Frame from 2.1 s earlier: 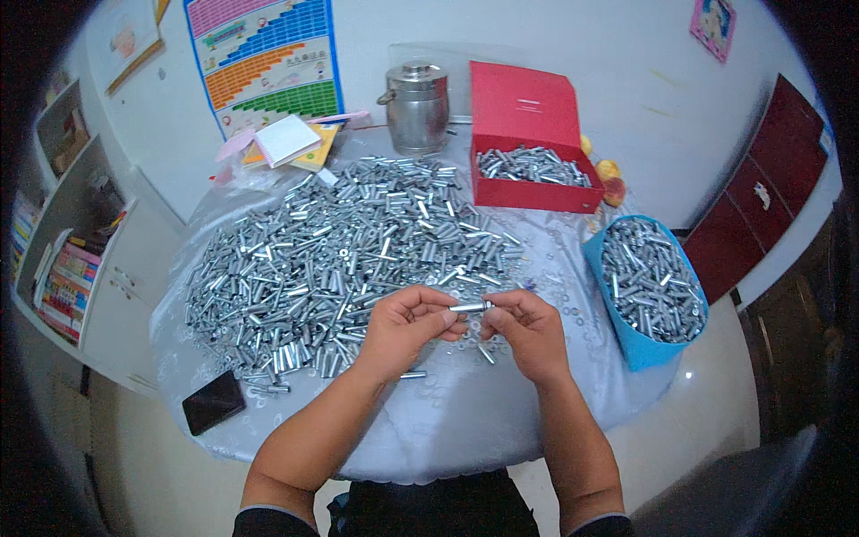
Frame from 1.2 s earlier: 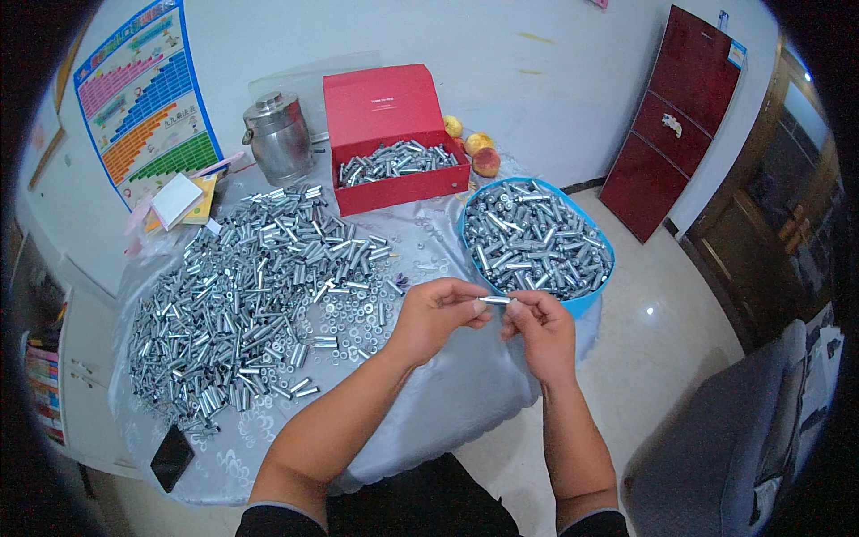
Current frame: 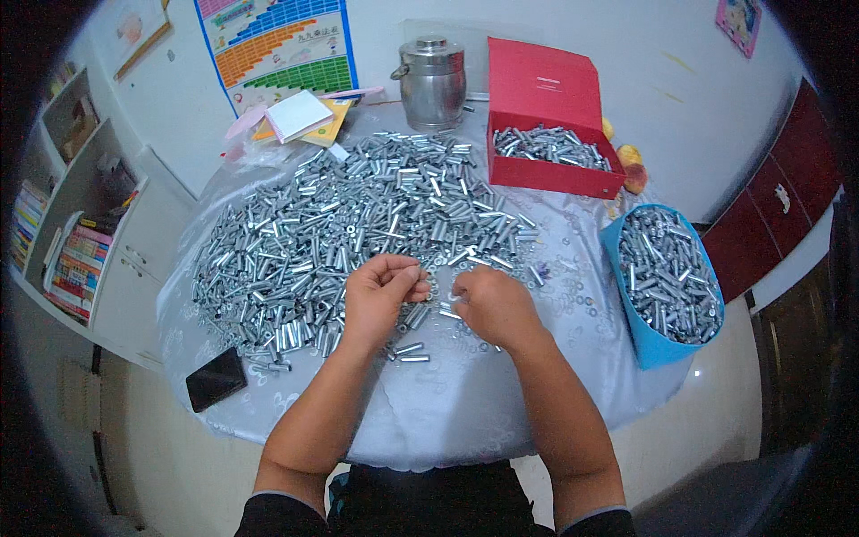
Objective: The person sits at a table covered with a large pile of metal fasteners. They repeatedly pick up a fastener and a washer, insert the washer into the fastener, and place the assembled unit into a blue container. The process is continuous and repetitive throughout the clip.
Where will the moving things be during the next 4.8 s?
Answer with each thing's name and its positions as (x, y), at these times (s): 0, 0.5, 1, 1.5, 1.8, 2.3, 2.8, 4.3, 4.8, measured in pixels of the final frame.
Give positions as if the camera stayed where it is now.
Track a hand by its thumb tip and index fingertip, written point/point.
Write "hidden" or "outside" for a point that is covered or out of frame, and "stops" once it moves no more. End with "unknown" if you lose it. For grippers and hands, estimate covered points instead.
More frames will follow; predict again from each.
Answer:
silver sleeve fastener: hidden hidden hidden hidden (443, 289) (451, 281) (431, 276) (417, 261) (426, 267)
left hand: (412, 270)/(416, 265) (402, 274)/(406, 270) (405, 273)/(408, 270) (410, 274)/(410, 263) (420, 280)/(421, 267) (393, 265)/(396, 254) (410, 272)/(414, 265) (403, 268)/(407, 262) (410, 271)/(416, 266)
right hand: (460, 301)/(467, 297) (457, 294)/(460, 278) (460, 250)/(471, 243) (444, 273)/(450, 260) (436, 290)/(437, 276) (444, 288)/(452, 270) (436, 284)/(440, 271) (447, 283)/(451, 277) (461, 263)/(457, 280)

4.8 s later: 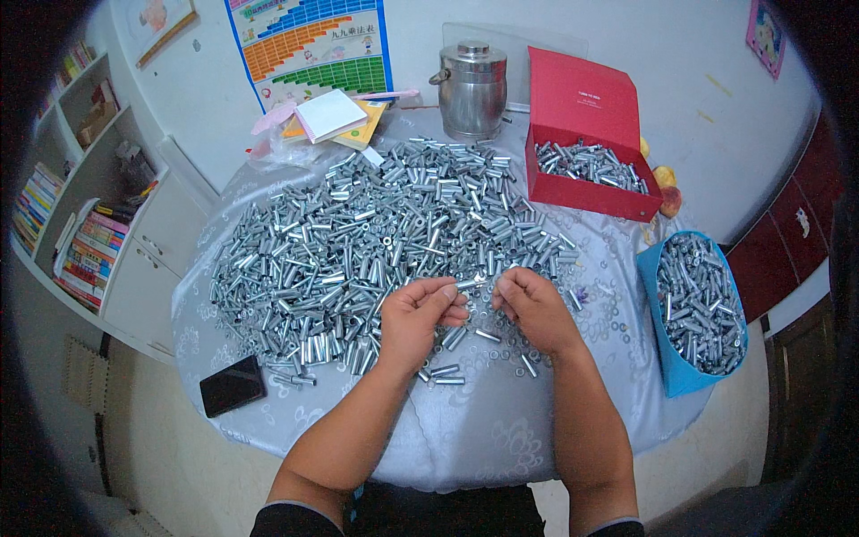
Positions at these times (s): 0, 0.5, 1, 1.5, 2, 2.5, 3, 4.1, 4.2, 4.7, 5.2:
right hand: (502, 283)/(497, 299) (499, 284)/(490, 305) (493, 295)/(496, 299) (493, 317)/(493, 313) (494, 302)/(492, 296) (497, 280)/(487, 279) (488, 289)/(483, 281) (502, 296)/(503, 291) (505, 285)/(504, 281) (503, 281)/(495, 280) (496, 288)/(495, 298)

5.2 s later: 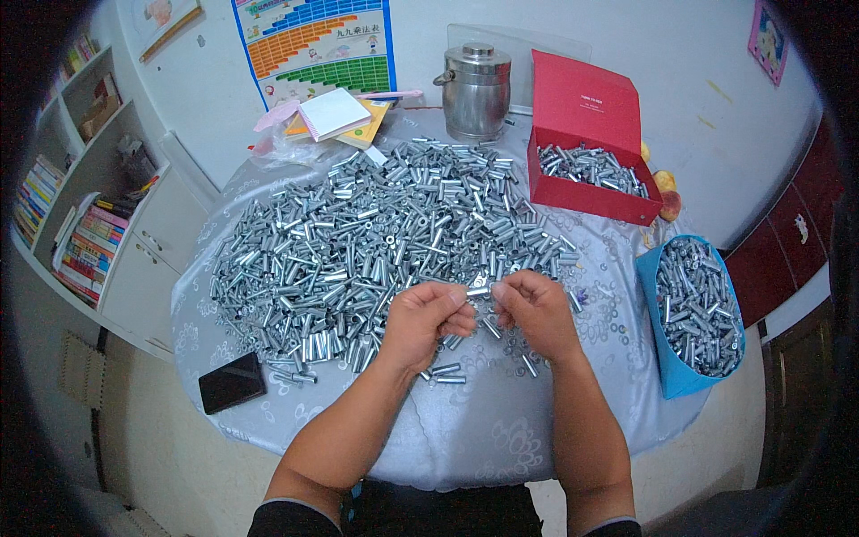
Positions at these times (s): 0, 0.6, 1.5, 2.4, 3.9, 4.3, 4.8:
left hand: (456, 291)/(465, 292) (460, 292)/(467, 294) (455, 290)/(463, 293) (457, 291)/(463, 285) (657, 316)/(657, 316) (500, 296)/(504, 297) (429, 290)/(430, 280)
right hand: (498, 288)/(497, 298) (500, 281)/(495, 292) (494, 289)/(491, 297) (497, 282)/(492, 292) (708, 341)/(709, 328) (561, 310)/(560, 305) (504, 298)/(504, 284)

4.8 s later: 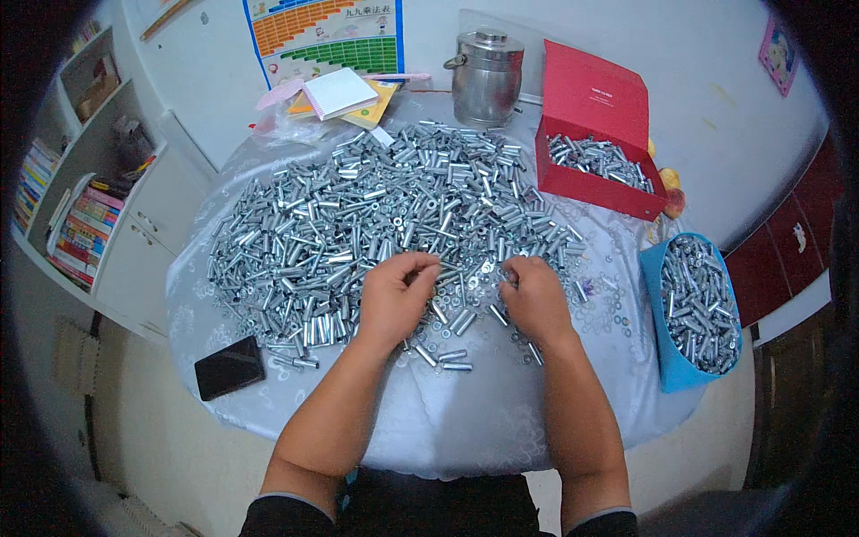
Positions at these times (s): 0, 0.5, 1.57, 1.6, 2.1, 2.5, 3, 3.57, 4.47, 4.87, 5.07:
silver sleeve fastener: hidden hidden (502, 263) (500, 263) (474, 276) (465, 281) (474, 273) (458, 263) (460, 266) (460, 267) (469, 272)
left hand: (435, 273)/(435, 263) (456, 294)/(457, 284) (453, 282)/(459, 271) (454, 283)/(460, 272) (455, 283)/(463, 266) (468, 291)/(469, 264) (453, 274)/(459, 269) (440, 265)/(445, 262) (443, 268)/(448, 265) (443, 268)/(449, 267) (448, 269)/(456, 269)
right hand: (508, 284)/(509, 269) (503, 285)/(501, 270) (509, 265)/(506, 255) (509, 265)/(506, 256) (491, 280)/(485, 269) (487, 285)/(482, 274) (496, 277)/(492, 284) (495, 287)/(499, 281) (495, 301)/(496, 293) (495, 292)/(495, 287) (502, 271)/(499, 268)

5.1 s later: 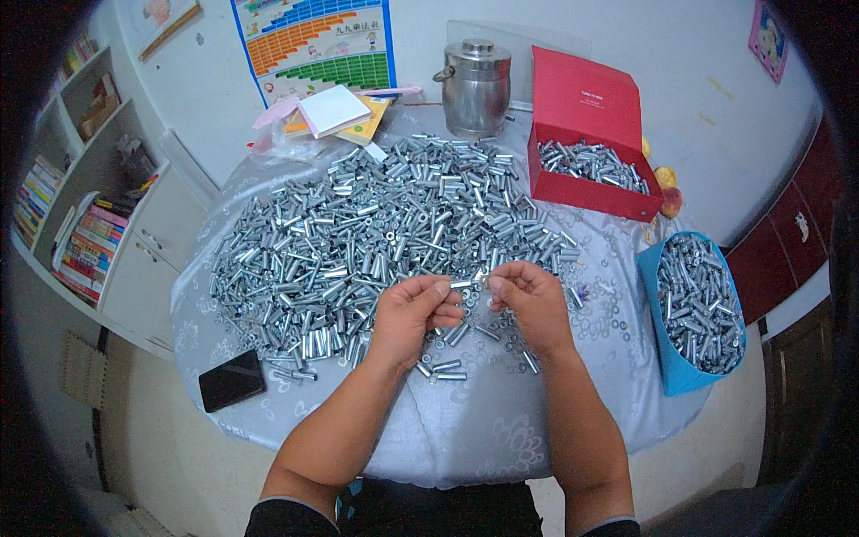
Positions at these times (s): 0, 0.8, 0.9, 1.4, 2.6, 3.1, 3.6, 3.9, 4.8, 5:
right hand: (494, 282)/(492, 279) (494, 305)/(496, 298) (492, 313)/(493, 306) (487, 324)/(488, 319) (494, 278)/(486, 282) (482, 286)/(478, 282) (480, 306)/(473, 298) (482, 303)/(474, 292) (483, 292)/(486, 286) (486, 289)/(487, 298)

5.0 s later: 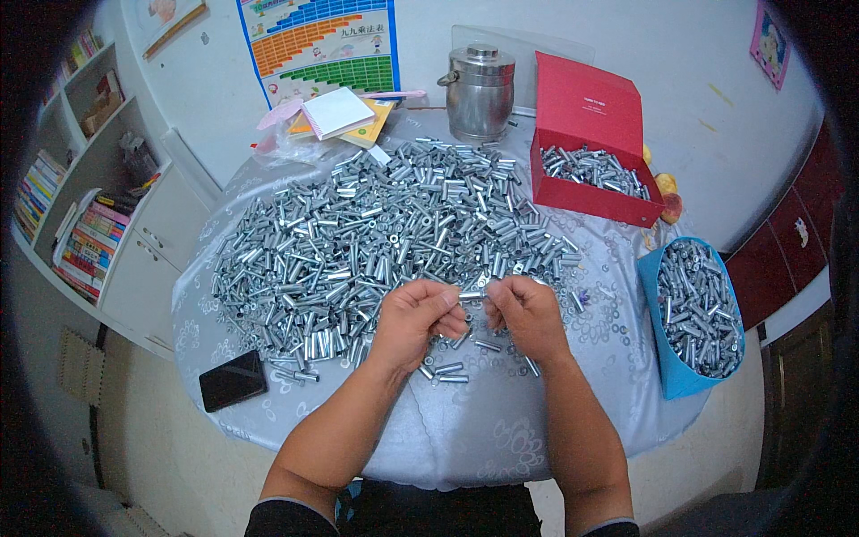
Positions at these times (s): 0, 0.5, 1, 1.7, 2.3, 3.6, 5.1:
silver sleeve fastener: (471, 295) (471, 295) (470, 295) (472, 298) (509, 309) hidden hidden
left hand: (450, 292)/(456, 295) (449, 291)/(457, 294) (448, 290)/(456, 293) (449, 291)/(457, 294) (491, 314)/(497, 301) (660, 311)/(659, 308) (436, 307)/(432, 300)
right hand: (489, 292)/(490, 301) (492, 286)/(488, 303) (494, 281)/(491, 307) (489, 289)/(488, 301) (526, 313)/(523, 303) (714, 328)/(717, 319) (480, 302)/(487, 295)

